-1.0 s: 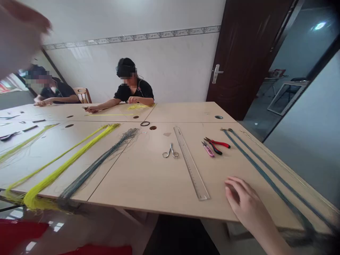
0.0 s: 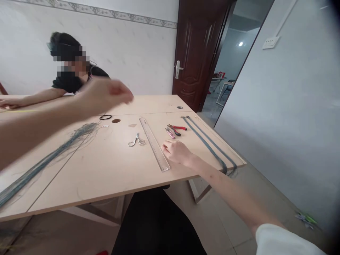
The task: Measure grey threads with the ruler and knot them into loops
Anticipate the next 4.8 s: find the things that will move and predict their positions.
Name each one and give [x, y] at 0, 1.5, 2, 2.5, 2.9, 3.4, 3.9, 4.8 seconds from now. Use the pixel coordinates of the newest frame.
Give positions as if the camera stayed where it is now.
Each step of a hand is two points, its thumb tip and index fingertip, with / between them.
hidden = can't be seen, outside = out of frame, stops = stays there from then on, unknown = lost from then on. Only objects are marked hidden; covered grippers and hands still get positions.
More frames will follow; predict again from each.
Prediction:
small silver scissors: [137, 140] [136, 135] [131, 130] stops
left hand: [125, 94]/[126, 100] [144, 144]/[140, 148] [152, 139]/[153, 140] [154, 139]/[156, 143] [153, 139]/[153, 143] stops
right hand: [160, 149]/[163, 150] [155, 135]/[157, 139] [153, 137]/[153, 140] [153, 138]/[151, 139] [153, 138]/[152, 141] [155, 139]/[154, 141] [155, 139]/[154, 142] [157, 137]/[155, 139]

